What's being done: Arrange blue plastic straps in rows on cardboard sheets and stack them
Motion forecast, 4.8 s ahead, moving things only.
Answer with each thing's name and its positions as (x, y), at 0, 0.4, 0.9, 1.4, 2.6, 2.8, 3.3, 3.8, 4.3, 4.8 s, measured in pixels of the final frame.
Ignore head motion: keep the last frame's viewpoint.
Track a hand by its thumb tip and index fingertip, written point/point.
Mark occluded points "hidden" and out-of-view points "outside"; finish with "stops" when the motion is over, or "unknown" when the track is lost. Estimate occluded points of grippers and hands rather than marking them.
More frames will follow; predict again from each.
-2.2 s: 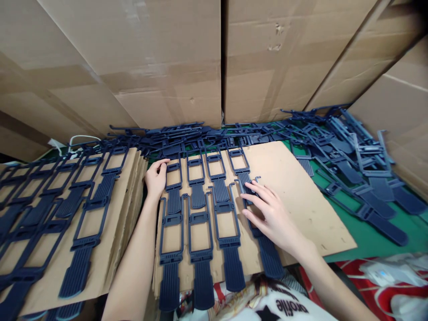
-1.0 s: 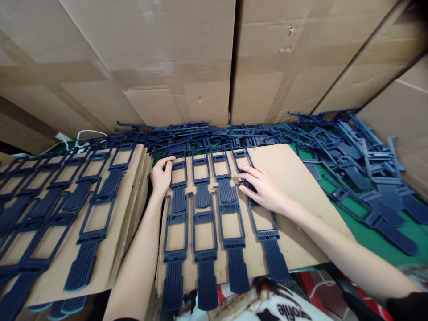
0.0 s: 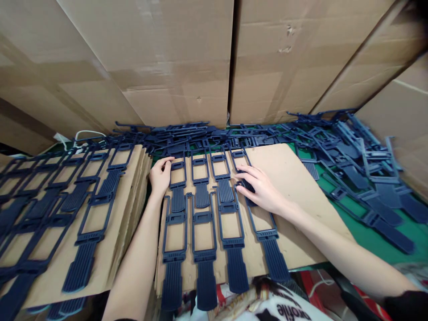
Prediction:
blue plastic strap: hidden hidden hidden hidden hidden hidden (325, 162) (325, 150) (330, 147) (326, 143)
blue plastic strap: hidden hidden hidden hidden hidden hidden (333, 164) (329, 147) (348, 139) (338, 140)
right hand: (240, 187)/(234, 179) (239, 195)/(233, 188) (241, 204)/(233, 196) (241, 205)/(234, 198) (310, 160)/(327, 152) (309, 160)/(330, 151) (311, 160)/(318, 159) (321, 153)/(328, 150) (329, 148)/(345, 144) (332, 148)/(341, 148)

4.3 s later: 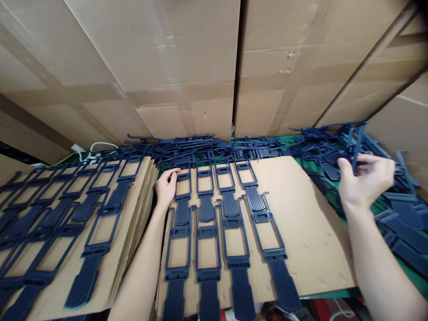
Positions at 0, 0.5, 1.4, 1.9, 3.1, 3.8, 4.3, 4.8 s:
blue plastic strap: (338, 160) (333, 157) (328, 153) (329, 146) (291, 193) stops
blue plastic strap: (356, 153) (346, 154) (344, 154) (352, 156) (302, 216) (302, 218) (303, 220) (320, 212)
right hand: (337, 162)/(353, 158) (340, 163)/(349, 163) (333, 163)/(343, 154) (336, 163)/(350, 155) (311, 227)/(302, 220) unknown

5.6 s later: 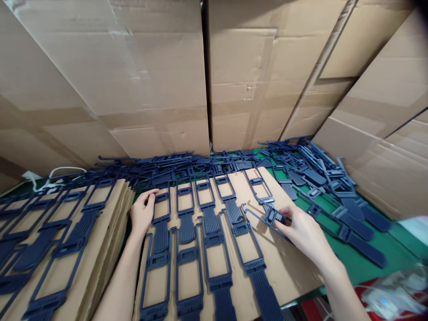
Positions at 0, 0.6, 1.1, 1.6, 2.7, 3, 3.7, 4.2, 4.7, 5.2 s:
blue plastic strap: (265, 199) (261, 200) (259, 198) (253, 195) stops
blue plastic strap: (279, 221) (285, 234) (278, 236) (273, 231) (293, 241) (312, 232) (287, 240) (285, 242) (281, 246) (281, 246)
blue plastic strap: (342, 232) (342, 232) (342, 232) (342, 232) (342, 232) (342, 232) (342, 232) (342, 232) (342, 232) (332, 227)
left hand: (153, 194)/(158, 191) (153, 195)/(158, 191) (153, 195)/(158, 191) (153, 195)/(158, 191) (154, 194)/(159, 191) (154, 194)/(159, 191) (154, 194)/(159, 191) (153, 193)/(158, 190) (213, 188)/(218, 183) (271, 233)/(275, 213)
right hand: (277, 219)/(280, 215) (287, 224)/(280, 219) (274, 224)/(268, 219) (265, 218)/(262, 214) (296, 228)/(294, 223) (312, 225)/(311, 218) (279, 233)/(277, 226) (280, 232)/(275, 227) (303, 224)/(298, 220) (326, 227)/(324, 224)

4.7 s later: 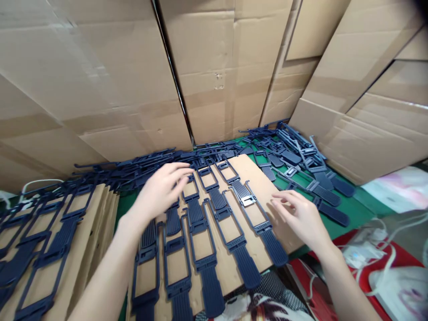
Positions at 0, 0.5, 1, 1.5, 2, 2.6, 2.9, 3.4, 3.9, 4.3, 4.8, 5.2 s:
blue plastic strap: (315, 201) (305, 200) (305, 190) (294, 194) (262, 189) (267, 188) (267, 188) (252, 179) (246, 175) stops
blue plastic strap: (312, 185) (312, 185) (312, 185) (312, 185) (312, 185) (312, 185) (312, 185) (312, 185) (312, 185) (306, 191) (309, 188) (292, 201)
left hand: (189, 180)/(195, 175) (250, 214)/(253, 195) (250, 214)/(253, 196) (249, 212)/(252, 196) (246, 213)/(251, 198) stops
right hand: (276, 201)/(274, 198) (300, 201)/(300, 199) (304, 193)/(303, 195) (296, 181)/(297, 184) (263, 185)/(263, 189) (279, 200)/(285, 197) (280, 197)/(284, 196) (264, 200)/(262, 194) (269, 192)/(269, 183) (301, 191)/(307, 187) (308, 189)/(307, 187) (300, 195)/(301, 191)

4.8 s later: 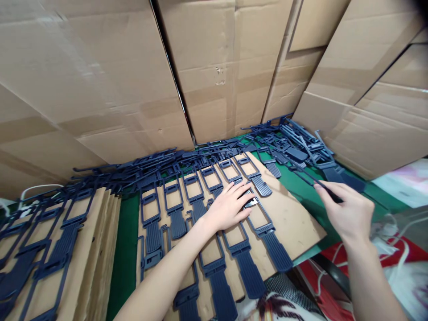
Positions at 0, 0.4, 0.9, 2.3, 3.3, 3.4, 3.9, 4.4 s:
blue plastic strap: (320, 185) (302, 200) (306, 212) (291, 218) (287, 214) (286, 214) (283, 212) (284, 211)
right hand: (318, 187)/(317, 184) (311, 193)/(310, 188) (313, 205)/(312, 202) (292, 206)/(296, 213) (286, 195)/(285, 197) (287, 195)/(286, 197) (282, 193)/(282, 196) (283, 195)/(283, 197)

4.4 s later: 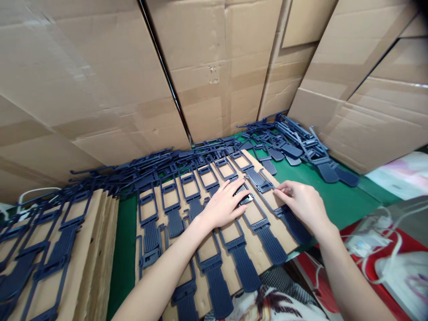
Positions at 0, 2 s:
right hand: (277, 192)/(278, 194) (291, 199)/(291, 200)

